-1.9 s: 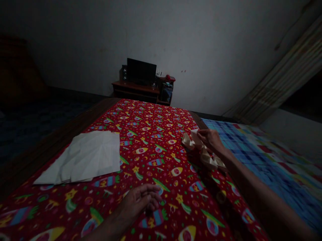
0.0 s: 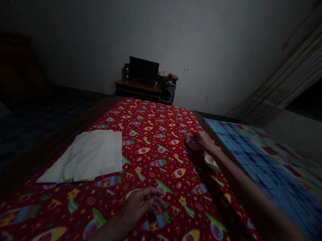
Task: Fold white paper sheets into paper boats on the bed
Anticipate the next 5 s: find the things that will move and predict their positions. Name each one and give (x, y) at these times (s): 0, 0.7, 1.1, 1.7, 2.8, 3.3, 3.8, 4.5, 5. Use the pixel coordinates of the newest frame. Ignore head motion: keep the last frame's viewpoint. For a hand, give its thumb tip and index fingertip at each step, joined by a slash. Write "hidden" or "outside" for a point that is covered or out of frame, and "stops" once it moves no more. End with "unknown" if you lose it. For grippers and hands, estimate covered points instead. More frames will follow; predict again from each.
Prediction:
white lined paper sheet: (106, 152) (106, 152) (106, 151) (122, 157) (160, 186) (159, 181) (156, 180) stops
left hand: (159, 199)/(163, 197) (147, 182)/(153, 180) (118, 171)/(119, 160) (132, 176)/(133, 176) (145, 197)/(147, 201) (145, 193)/(142, 199) (143, 183)/(136, 190) (162, 203)/(169, 183) (162, 204)/(169, 185)
right hand: (193, 137)/(195, 141) (175, 186)/(180, 197) (172, 192)/(176, 201) (172, 193)/(173, 195) (180, 201)/(174, 199) (178, 186)/(174, 188) (171, 175)/(172, 179) stops

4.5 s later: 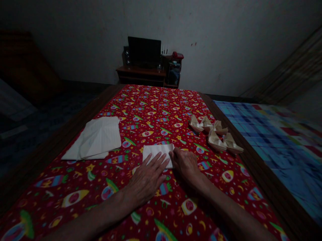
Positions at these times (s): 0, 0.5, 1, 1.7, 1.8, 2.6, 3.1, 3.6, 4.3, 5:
white lined paper sheet: (158, 156) (158, 156) (158, 156) (158, 158) (159, 158) (161, 160) (164, 171) (165, 169) (165, 164) (165, 164)
left hand: (165, 176)/(170, 161) (165, 177)/(171, 162) (163, 178)/(170, 168) (147, 175)/(154, 164) (150, 173)/(154, 162) (147, 166)/(156, 162) (154, 182)/(154, 185) (156, 177)/(159, 179) (155, 162)/(154, 157) (167, 181)/(175, 167)
right hand: (172, 152)/(175, 157) (172, 152)/(174, 156) (164, 173)/(160, 157) (169, 177)/(165, 165) (165, 176)/(159, 166) (165, 171)/(161, 171) (173, 185)/(165, 178) (179, 178)/(174, 180) (176, 163)/(177, 168) (177, 162)/(179, 169)

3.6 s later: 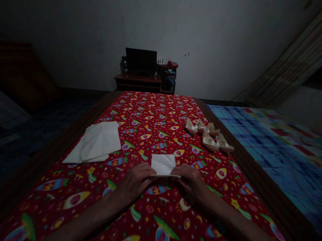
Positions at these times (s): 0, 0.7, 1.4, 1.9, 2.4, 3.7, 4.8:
left hand: (155, 177)/(158, 179) (154, 163)/(153, 158) (166, 180)/(173, 167) (166, 180)/(172, 167) (157, 185)/(163, 170) (155, 170)/(159, 161) (156, 173)/(154, 180)
right hand: (177, 177)/(172, 179) (174, 163)/(175, 168) (174, 163)/(176, 169) (174, 162)/(176, 165) (176, 194)/(171, 173) (174, 167)/(176, 170) (170, 174)/(168, 176)

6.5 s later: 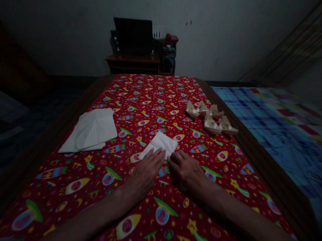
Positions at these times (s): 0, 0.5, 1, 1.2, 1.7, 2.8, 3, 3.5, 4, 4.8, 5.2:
white lined paper sheet: (160, 147) (160, 148) (159, 150) (161, 153) (162, 155) (159, 152) (159, 151) (159, 151) (161, 152) stops
left hand: (154, 167)/(166, 157) (148, 167)/(155, 158) (151, 168)/(160, 160) (151, 163)/(159, 158) (141, 169)/(160, 159) (143, 171)/(158, 160) (144, 172)/(161, 161) (143, 174)/(161, 164) (154, 159)/(160, 156) (159, 149)/(159, 151) (160, 150)/(160, 152)
right hand: (174, 169)/(168, 164) (172, 167)/(168, 163) (173, 147)/(170, 139) (175, 157)/(171, 146) (170, 181)/(163, 172) (165, 155)/(168, 158) (165, 154)/(168, 157) (164, 155)/(168, 156) (165, 170)/(160, 168) stops

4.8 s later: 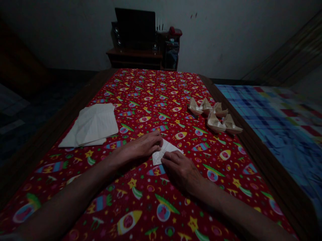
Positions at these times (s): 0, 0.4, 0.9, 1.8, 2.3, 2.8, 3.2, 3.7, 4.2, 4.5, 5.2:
left hand: (160, 147)/(161, 148) (161, 147)/(162, 149) (161, 148)/(161, 150) (162, 149)/(165, 146) (156, 151)/(162, 150) (139, 168)/(157, 162) (138, 158)/(156, 150) (143, 170)/(163, 160) (142, 173)/(162, 162) (154, 168)/(162, 164) (161, 155)/(168, 137)
right hand: (167, 167)/(161, 166) (168, 166)/(161, 165) (168, 167)/(160, 164) (170, 163)/(161, 157) (168, 161)/(162, 158) (168, 161)/(163, 159) (167, 160)/(163, 159) (167, 160)/(163, 157) (177, 167)/(175, 159) (177, 162)/(177, 161) (176, 153)/(178, 153)

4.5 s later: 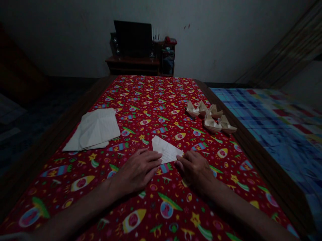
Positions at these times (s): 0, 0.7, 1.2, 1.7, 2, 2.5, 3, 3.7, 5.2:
left hand: (156, 168)/(164, 164) (162, 155)/(169, 138) (162, 154)/(162, 142) (162, 154)/(158, 143) (162, 154)/(159, 143) (162, 153)/(162, 138) (161, 148)/(159, 144) (151, 146)/(150, 149) (152, 168)/(159, 153)
right hand: (178, 161)/(178, 160) (177, 153)/(178, 153) (174, 145)/(172, 143) (174, 145)/(172, 141) (174, 145)/(174, 143) (168, 149)/(169, 143) (168, 147)/(171, 144) (175, 147)/(175, 150) (179, 165)/(173, 155)

